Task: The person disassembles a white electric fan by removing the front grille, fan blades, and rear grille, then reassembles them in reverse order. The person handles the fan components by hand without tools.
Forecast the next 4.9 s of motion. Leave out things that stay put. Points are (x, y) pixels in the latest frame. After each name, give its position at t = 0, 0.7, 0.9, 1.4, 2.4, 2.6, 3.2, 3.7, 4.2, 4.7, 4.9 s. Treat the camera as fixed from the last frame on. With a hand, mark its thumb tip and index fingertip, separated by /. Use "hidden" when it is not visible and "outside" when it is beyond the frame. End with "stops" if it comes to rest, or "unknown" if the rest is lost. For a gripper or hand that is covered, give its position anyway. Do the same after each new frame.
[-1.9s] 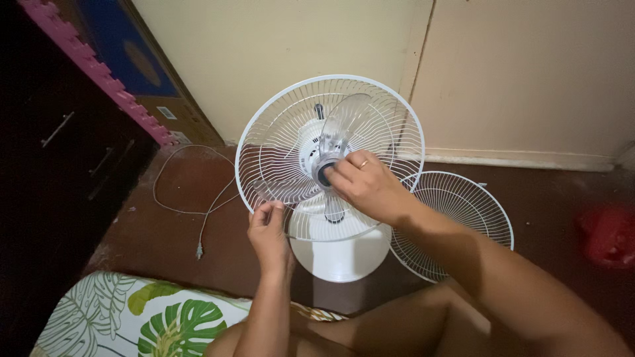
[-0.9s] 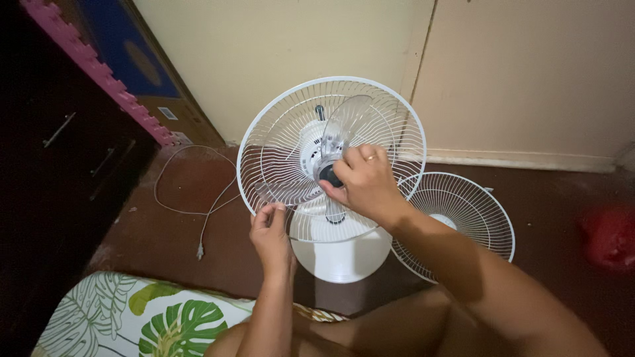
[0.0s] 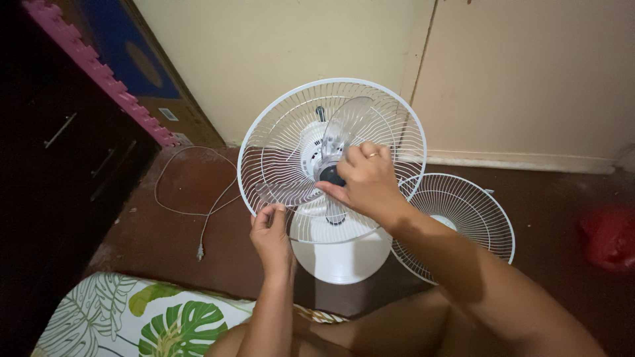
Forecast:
black round blade cap: (331, 177) (330, 177) (330, 180) (329, 179) (329, 180) (331, 180) (331, 180) (334, 289) (348, 255) stops
right hand: (320, 189)/(343, 170) (321, 189)/(342, 173) (332, 197)/(329, 175) (322, 196)/(343, 173) (325, 199)/(337, 171) (339, 198)/(330, 176) (329, 190)/(347, 185) (343, 300)/(341, 287) (349, 258)/(352, 256) stops

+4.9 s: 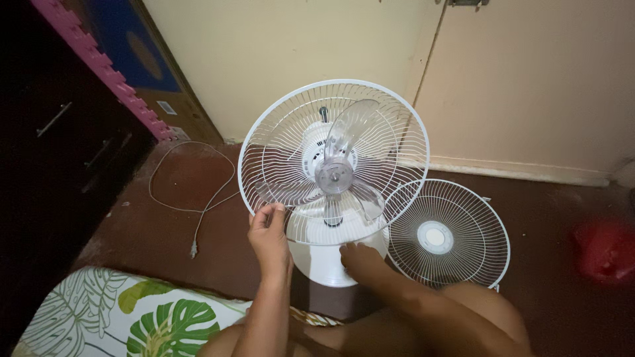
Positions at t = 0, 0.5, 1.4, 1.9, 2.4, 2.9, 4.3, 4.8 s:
clear plastic fan blade: (334, 176) (333, 176) (332, 176) (334, 178) (334, 182) (332, 185) (284, 198) (169, 221)
left hand: (280, 206)/(282, 207) (280, 207)/(282, 208) (256, 215)/(251, 214) (326, 179)/(315, 161) (322, 185)/(315, 168) (321, 189)/(314, 170) (260, 202)/(255, 184) (155, 234)/(161, 230)
right hand: (346, 263)/(347, 255) (420, 201)/(414, 205) (393, 198)/(388, 199) (394, 199)/(390, 197) (392, 199)/(388, 197) (392, 199)/(386, 198) (393, 194)/(388, 195) (391, 194)/(387, 192)

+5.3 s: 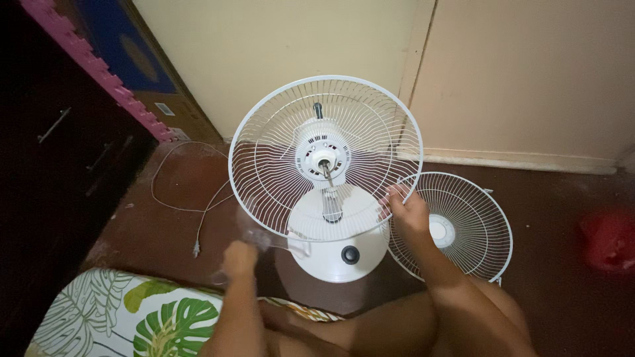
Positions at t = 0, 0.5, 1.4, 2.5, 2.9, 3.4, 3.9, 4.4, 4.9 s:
clear plastic fan blade: (255, 241) (286, 259) (290, 266) stops
left hand: (250, 238)/(245, 254) (279, 259)/(277, 260) (279, 262)/(279, 263) (273, 218)/(268, 201) stops
right hand: (390, 192)/(386, 191) (392, 192)/(388, 192) (395, 191)/(389, 191) (401, 189)/(421, 173) (329, 185)/(331, 157) (336, 180)/(317, 167) (324, 182)/(332, 153) (336, 179)/(318, 163) (341, 173)/(327, 155)

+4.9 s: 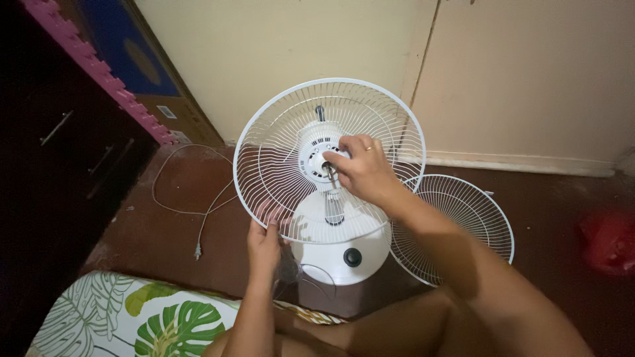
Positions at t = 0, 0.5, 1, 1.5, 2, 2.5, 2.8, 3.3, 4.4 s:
left hand: (274, 216)/(270, 199) (285, 219)/(285, 205) stops
right hand: (342, 174)/(328, 156) (331, 177)/(339, 149) (340, 173)/(320, 160) (325, 183)/(338, 154) (330, 180)/(322, 154) (325, 178)/(321, 158) (326, 181)/(333, 148) (321, 178)/(318, 162) (332, 183)/(343, 159)

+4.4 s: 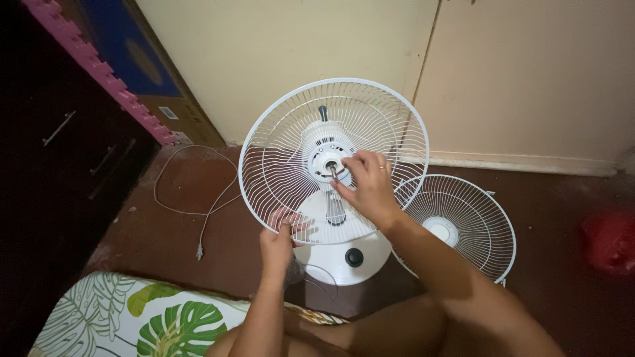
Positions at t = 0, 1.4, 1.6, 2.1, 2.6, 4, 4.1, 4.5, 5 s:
right hand: (334, 184)/(344, 160) (330, 182)/(340, 152) (332, 186)/(343, 161) (322, 183)/(325, 155) (325, 182)/(333, 157) (329, 185)/(341, 158) (326, 184)/(337, 157) (321, 179)/(327, 156) (323, 182)/(334, 156)

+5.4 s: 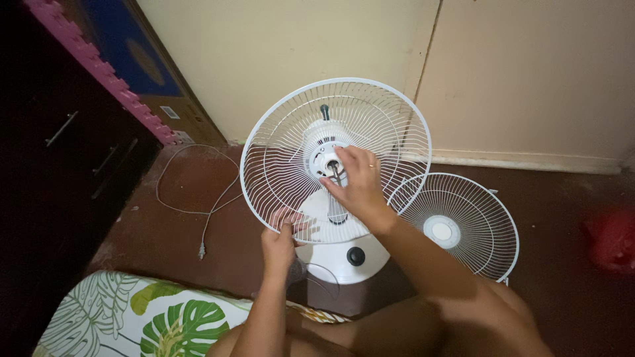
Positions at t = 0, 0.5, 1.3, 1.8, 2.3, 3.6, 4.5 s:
right hand: (324, 183)/(337, 151) (323, 184)/(338, 154) (322, 184)/(338, 157) (330, 186)/(350, 158) (321, 176)/(324, 157) (326, 186)/(343, 161) (320, 183)/(335, 156)

